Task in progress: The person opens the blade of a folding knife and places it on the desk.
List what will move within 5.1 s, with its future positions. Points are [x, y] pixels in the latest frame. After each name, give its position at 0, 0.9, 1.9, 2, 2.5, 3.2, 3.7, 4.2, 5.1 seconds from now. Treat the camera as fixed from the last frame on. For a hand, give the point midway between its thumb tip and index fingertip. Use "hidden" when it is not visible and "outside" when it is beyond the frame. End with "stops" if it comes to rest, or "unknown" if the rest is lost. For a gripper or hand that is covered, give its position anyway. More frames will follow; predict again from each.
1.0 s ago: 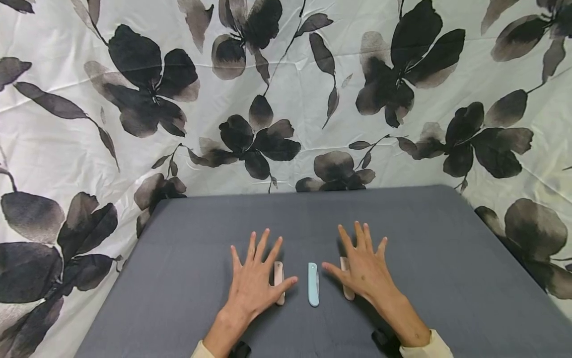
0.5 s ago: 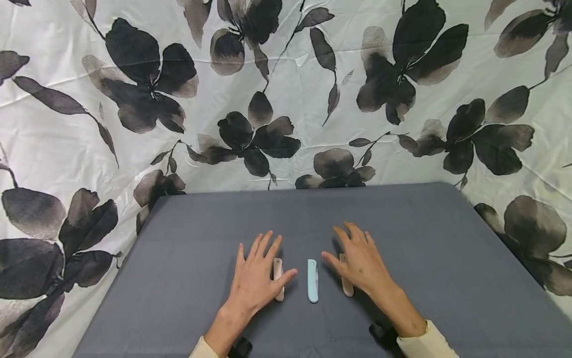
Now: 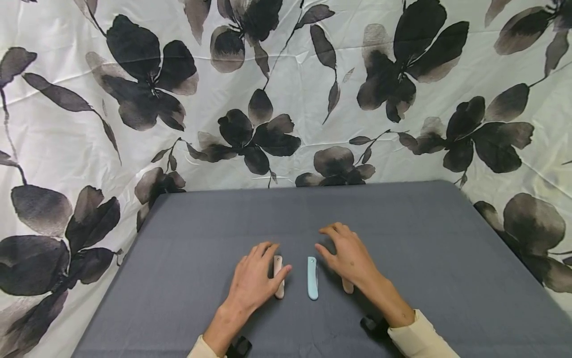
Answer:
pink folding knife: [279, 276] [279, 276] [279, 276] [279, 273] [277, 274] [276, 266] [274, 259] stops
left hand: [291, 256] [288, 269] [287, 279] [286, 280] [283, 282] [282, 274] [282, 266] [279, 261] [275, 254]
right hand: [323, 241] [302, 248] [292, 254] [291, 254] [287, 258] [285, 254] [282, 248] stops

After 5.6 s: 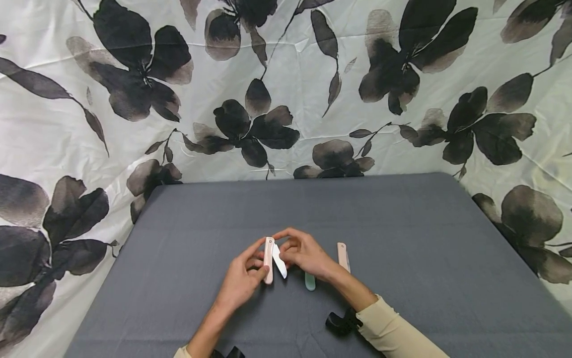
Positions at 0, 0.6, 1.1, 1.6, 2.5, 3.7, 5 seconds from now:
pink folding knife: [269, 260] [267, 258] [266, 262] [266, 264] [266, 267] [265, 269] [259, 278]
left hand: [274, 254] [271, 252] [270, 256] [270, 259] [272, 263] [271, 267] [263, 279]
right hand: [282, 248] [281, 250] [285, 254] [287, 253] [291, 252] [292, 253] [284, 261]

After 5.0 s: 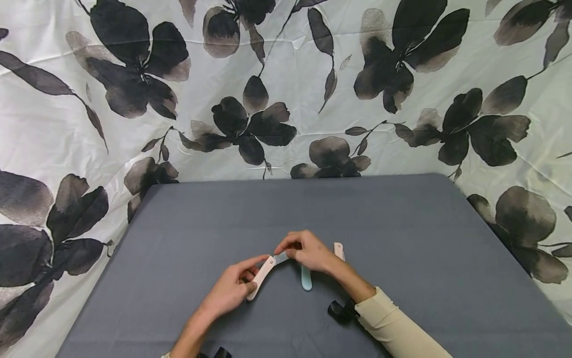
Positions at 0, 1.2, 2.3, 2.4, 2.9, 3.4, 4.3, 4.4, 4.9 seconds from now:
pink folding knife: [264, 272] [270, 266] [275, 262] [275, 261] [272, 265] [268, 265] stops
left hand: [268, 273] [271, 275] [276, 274] [277, 276] [276, 284] [274, 282] [272, 279] [272, 277] [284, 267]
right hand: [287, 254] [287, 255] [284, 239] [283, 237] [282, 235] [276, 237] [274, 234] [277, 234] [291, 232]

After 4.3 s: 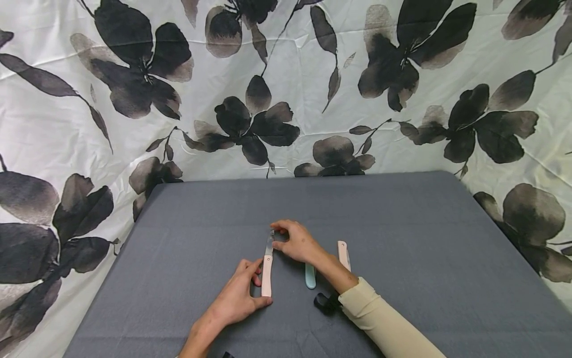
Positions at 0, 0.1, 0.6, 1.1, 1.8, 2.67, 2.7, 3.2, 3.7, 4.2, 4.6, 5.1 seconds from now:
light blue folding knife: [310, 273] [310, 273] [310, 273] [310, 273] [310, 273] [307, 273] [307, 273] [305, 264] [302, 257] [302, 251] [300, 251] [301, 255]
left hand: [275, 280] [275, 278] [287, 268] [301, 274] [311, 282] [314, 281] [314, 281] [313, 273] [311, 264] [307, 252] stops
right hand: [278, 235] [280, 235] [294, 233] [308, 237] [311, 249] [314, 254] [313, 254] [310, 246] [310, 242] [309, 236] [307, 236] [308, 241]

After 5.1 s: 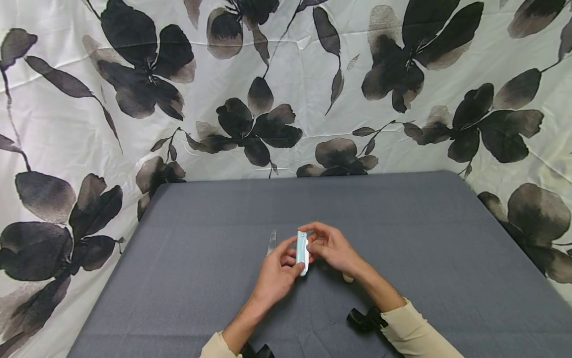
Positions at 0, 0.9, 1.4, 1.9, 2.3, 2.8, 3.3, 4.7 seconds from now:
left hand: [309, 252] [304, 253] [303, 252] [304, 253] [304, 255] [305, 257] [305, 260] [305, 265]
right hand: [309, 239] [308, 246] [309, 250] [310, 250] [314, 251] [317, 253] [320, 254] [324, 254]

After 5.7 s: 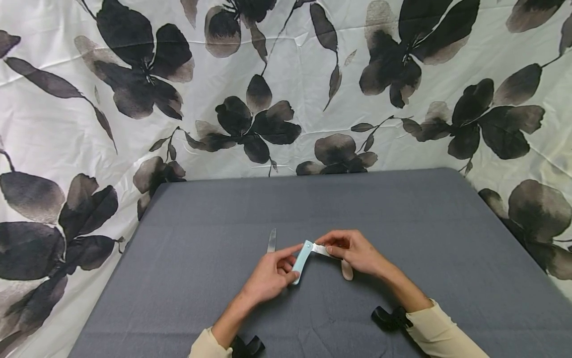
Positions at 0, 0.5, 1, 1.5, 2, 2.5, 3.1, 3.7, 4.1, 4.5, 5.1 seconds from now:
light blue folding knife: [304, 259] [305, 261] [306, 266] [310, 264] [312, 264] [313, 267] [314, 273] [315, 269] [319, 256] [317, 255] [314, 255]
left hand: [308, 261] [309, 266] [311, 270] [313, 270] [315, 270] [315, 274] [314, 280] [318, 276] [324, 269] stops
right hand: [327, 247] [328, 249] [330, 253] [333, 252] [333, 251] [334, 254] [334, 259] [334, 249] [329, 226] [327, 223] [324, 224]

